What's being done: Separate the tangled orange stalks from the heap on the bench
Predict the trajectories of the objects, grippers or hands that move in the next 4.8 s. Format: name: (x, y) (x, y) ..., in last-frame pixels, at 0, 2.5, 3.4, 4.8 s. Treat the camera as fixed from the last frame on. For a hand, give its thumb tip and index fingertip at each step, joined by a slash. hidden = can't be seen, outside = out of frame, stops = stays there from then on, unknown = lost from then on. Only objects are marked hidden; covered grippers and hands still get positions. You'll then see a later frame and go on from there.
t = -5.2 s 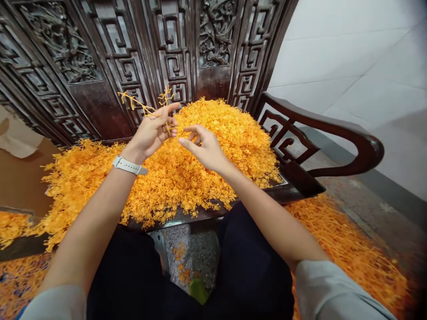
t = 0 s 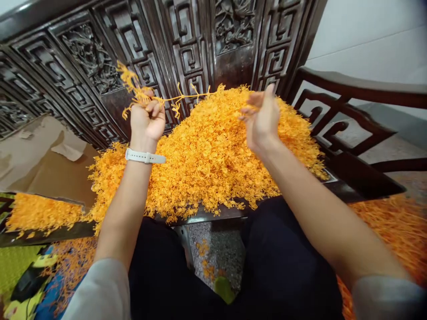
branched orange stalk: (155, 98) hidden (180, 111) (213, 118)

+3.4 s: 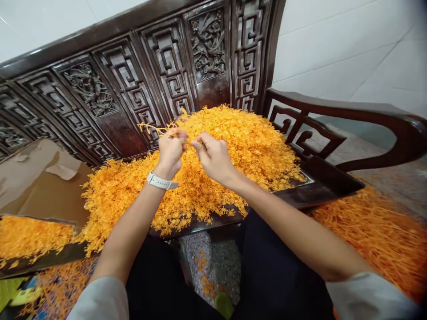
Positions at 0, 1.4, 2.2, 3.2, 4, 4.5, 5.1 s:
branched orange stalk: (167, 131) (194, 136) (176, 128) (166, 123) (170, 130) (157, 134) (171, 126)
left hand: (183, 132)/(174, 134) (213, 148)/(203, 160) (196, 138)/(194, 143) (184, 129)/(177, 127) (196, 133)/(191, 133) (176, 137)/(166, 136) (181, 126)/(179, 127)
right hand: (189, 145)/(195, 154) (227, 106)/(223, 128) (210, 118)/(204, 132) (214, 126)/(222, 114) (215, 128)/(216, 128) (181, 159)/(188, 164) (183, 146)/(189, 149)

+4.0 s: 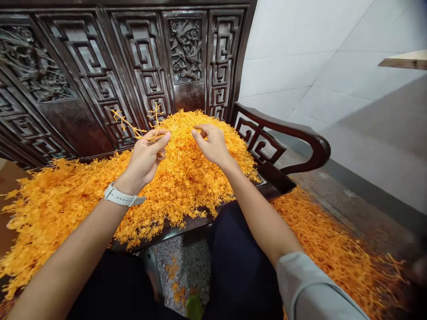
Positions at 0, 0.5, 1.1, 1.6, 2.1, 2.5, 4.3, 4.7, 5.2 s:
branched orange stalk: (143, 130) (128, 133) (145, 126) (149, 135) (114, 125) (135, 115) hidden hidden hidden
left hand: (173, 136)/(167, 135) (151, 138)/(139, 136) (157, 127)/(154, 128) (160, 131)/(157, 134) (131, 124)/(124, 128) (156, 130)/(152, 112) (170, 155)/(169, 143) (173, 168)/(176, 159) (151, 154)/(153, 155)
right hand: (192, 132)/(192, 132) (156, 162)/(164, 168) (158, 148)/(165, 152) (154, 154)/(165, 160) (144, 178)/(149, 176) (165, 146)/(170, 152) (229, 242)/(217, 239) (185, 194)/(189, 195) (157, 174)/(174, 173)

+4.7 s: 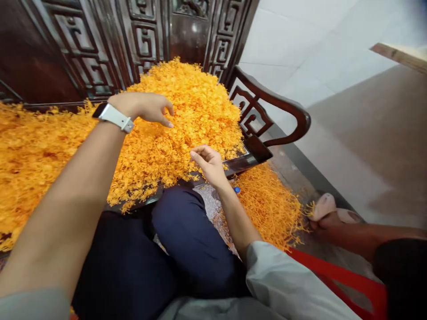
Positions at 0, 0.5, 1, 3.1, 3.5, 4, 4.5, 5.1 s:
tangled orange stalk with florets: hidden hidden hidden (177, 101) (168, 91) (152, 73) (167, 26) (185, 92)
left hand: (171, 127)/(172, 118) (148, 102)/(148, 105) (150, 85)/(143, 68) (165, 79)/(155, 98) (156, 63)/(150, 70) (141, 47)/(130, 60) (157, 40)/(157, 46) (174, 93)/(182, 99)
right hand: (190, 152)/(191, 155) (156, 129)/(174, 131) (153, 89)/(161, 101) (194, 89)/(199, 93) (192, 86)/(197, 89) (190, 92)/(194, 83) (222, 64)/(204, 72) (195, 75)/(198, 101)

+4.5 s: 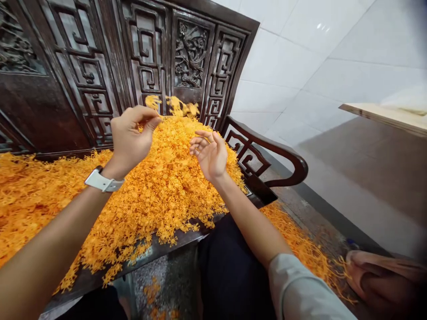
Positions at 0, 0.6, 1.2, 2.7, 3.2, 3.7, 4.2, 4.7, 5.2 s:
tangled orange stalk with florets: (167, 110) (183, 151) (173, 153) (198, 157) (197, 161) (189, 176) (178, 174) (186, 167) (183, 165)
left hand: (159, 119)/(158, 121) (173, 152)/(180, 155) (168, 148)/(172, 152) (208, 149)/(202, 151) (209, 154)/(203, 159) (196, 158)/(188, 156) (189, 132)/(184, 137) (192, 136)/(189, 140) (191, 139)/(184, 140)
right hand: (214, 131)/(199, 135) (190, 142)/(194, 158) (178, 151)/(193, 169) (213, 127)/(208, 148) (208, 129)/(206, 152) (205, 127)/(206, 149) (219, 127)/(207, 140) (206, 133)/(195, 146) (187, 145)/(189, 146)

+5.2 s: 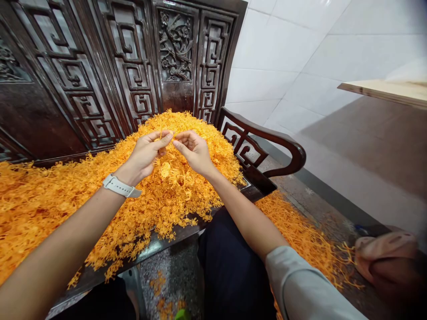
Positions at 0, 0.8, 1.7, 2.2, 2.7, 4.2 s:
tangled orange stalk with florets: (171, 162) (168, 169) (157, 171) (242, 139) hidden hidden
left hand: (177, 135)/(171, 136) (178, 153)/(174, 148) (173, 161)/(163, 144) (154, 139)/(149, 134) (171, 149)/(172, 157) (168, 148)/(173, 132)
right hand: (173, 141)/(176, 142) (176, 139)/(184, 145) (185, 146)/(197, 142) (231, 132)/(217, 123) (178, 140)/(177, 148) (166, 153)/(171, 150)

